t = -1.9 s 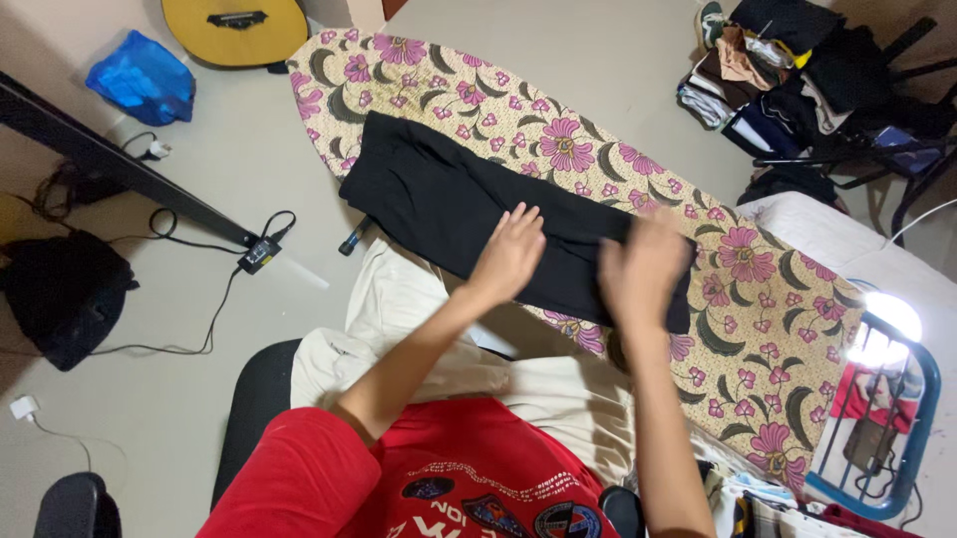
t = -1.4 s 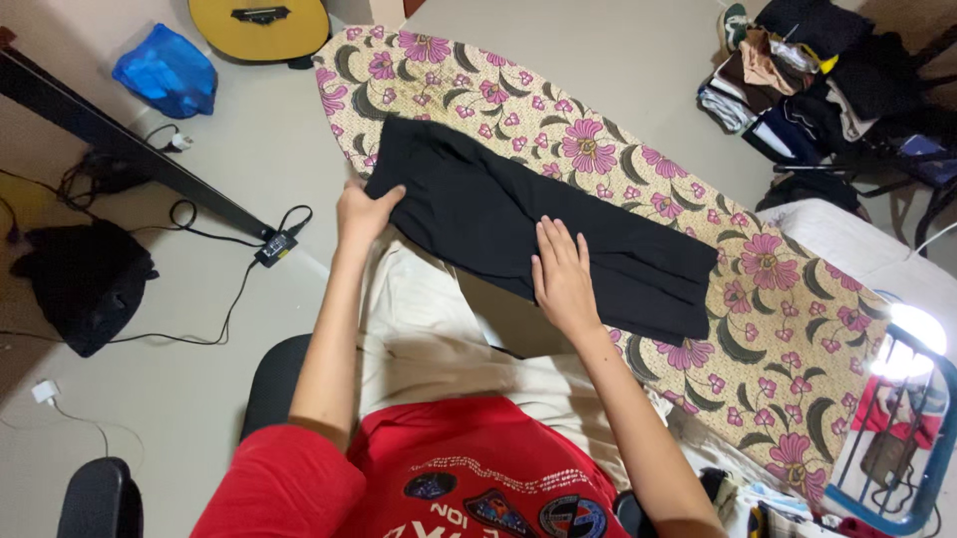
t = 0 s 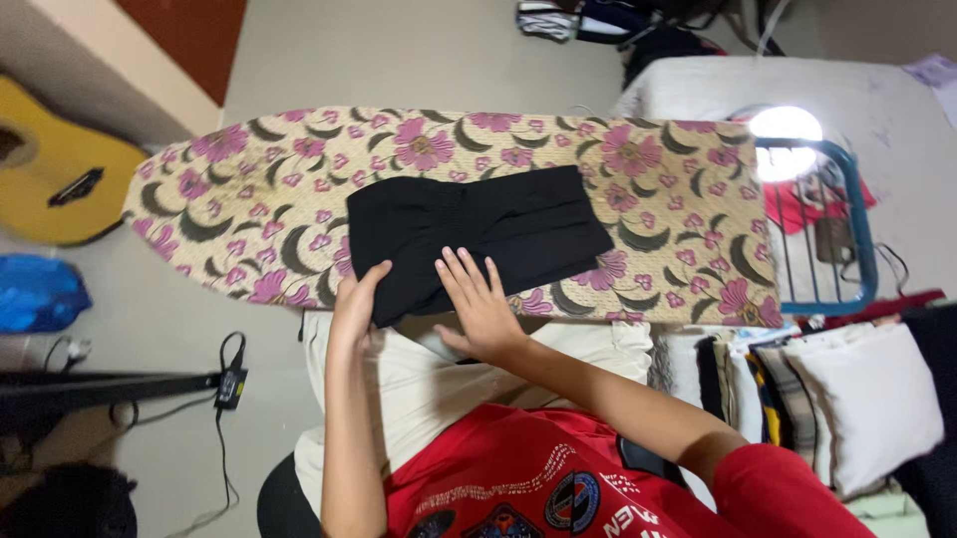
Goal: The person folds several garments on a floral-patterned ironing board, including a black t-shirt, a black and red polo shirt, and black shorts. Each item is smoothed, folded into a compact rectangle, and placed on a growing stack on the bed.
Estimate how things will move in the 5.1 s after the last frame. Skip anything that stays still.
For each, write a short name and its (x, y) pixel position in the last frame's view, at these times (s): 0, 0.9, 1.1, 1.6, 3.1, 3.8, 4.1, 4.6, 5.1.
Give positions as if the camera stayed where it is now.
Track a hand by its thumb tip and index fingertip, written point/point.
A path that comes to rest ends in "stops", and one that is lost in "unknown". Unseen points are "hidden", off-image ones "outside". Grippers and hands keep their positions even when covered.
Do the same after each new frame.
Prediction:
plain black garment: (476, 239) (531, 210) (532, 205) (524, 213) outside outside outside outside outside
left hand: (389, 261)/(393, 257) (490, 200)/(473, 198) (493, 173)/(482, 176) (525, 208)/(499, 169) outside outside outside outside outside
right hand: (438, 329)/(442, 263) (578, 202)/(587, 201) (577, 206)/(587, 223) (545, 220)/(577, 182) outside outside outside outside outside

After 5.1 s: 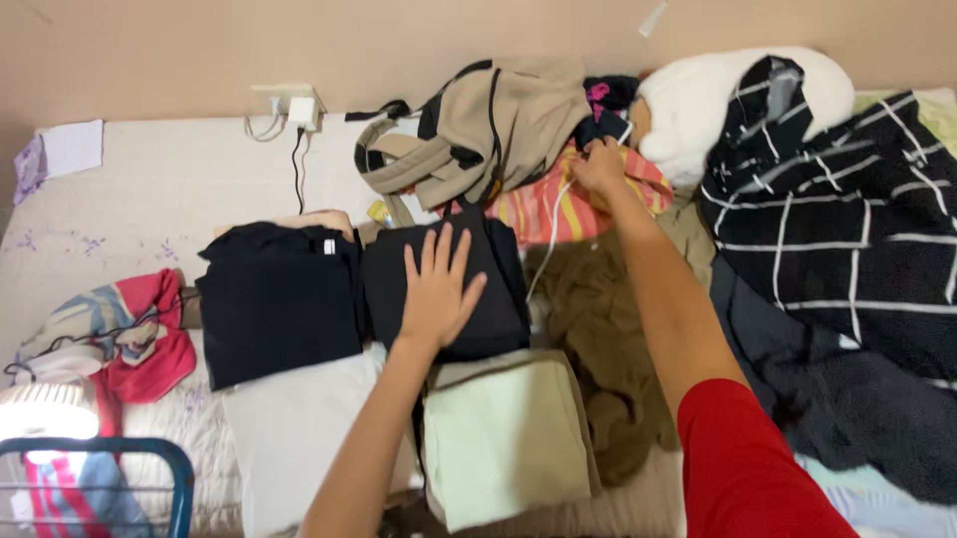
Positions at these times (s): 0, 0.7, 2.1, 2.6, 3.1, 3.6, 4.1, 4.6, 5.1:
black and pink drawstring shorts: (604, 112) (589, 153) outside outside outside hidden outside hidden outside
left hand: (484, 275)/(465, 228) (485, 284)/(473, 236) outside outside outside outside outside outside outside
right hand: (570, 159)/(587, 144) (583, 213)/(596, 214) outside (641, 298)/(658, 303) outside outside outside outside outside

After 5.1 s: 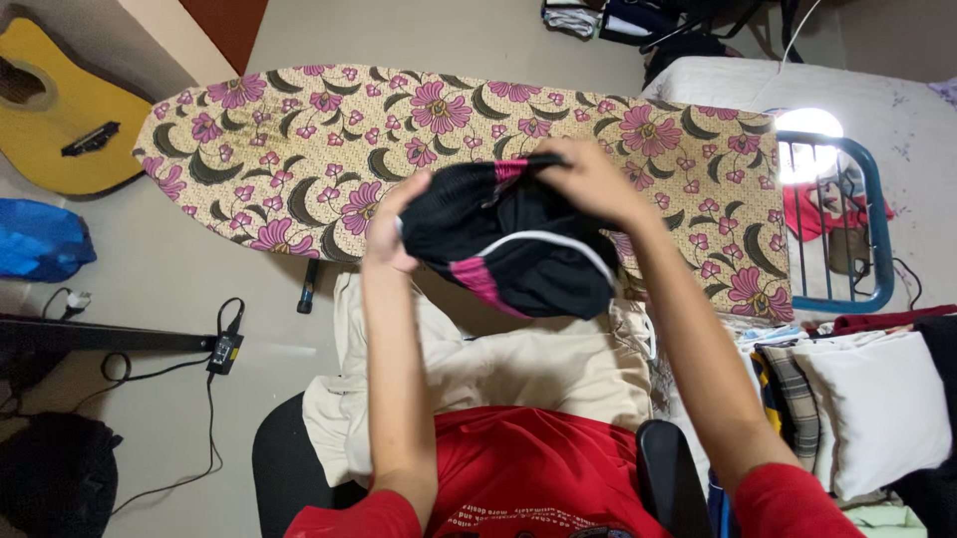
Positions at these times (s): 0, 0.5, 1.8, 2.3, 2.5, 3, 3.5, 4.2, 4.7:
black and pink drawstring shorts: (508, 239) (514, 191) (551, 187) (521, 223) (522, 221) (514, 241) (519, 228) (497, 231) (498, 195)
left hand: (424, 179)/(444, 178) (414, 134)/(417, 104) (501, 227)/(478, 180) (449, 158)/(483, 159) (450, 223)/(477, 177) (473, 226)/(485, 133) (472, 191)/(471, 197) (398, 202)/(388, 192) (413, 185)/(408, 216)
right hand: (537, 176)/(535, 171) (578, 125)/(575, 101) (628, 103)/(641, 89) (513, 224)/(510, 145) (526, 196)/(517, 174) (518, 242)/(496, 204) (508, 210)/(502, 194) (535, 224)/(527, 193) (568, 172)/(585, 100)

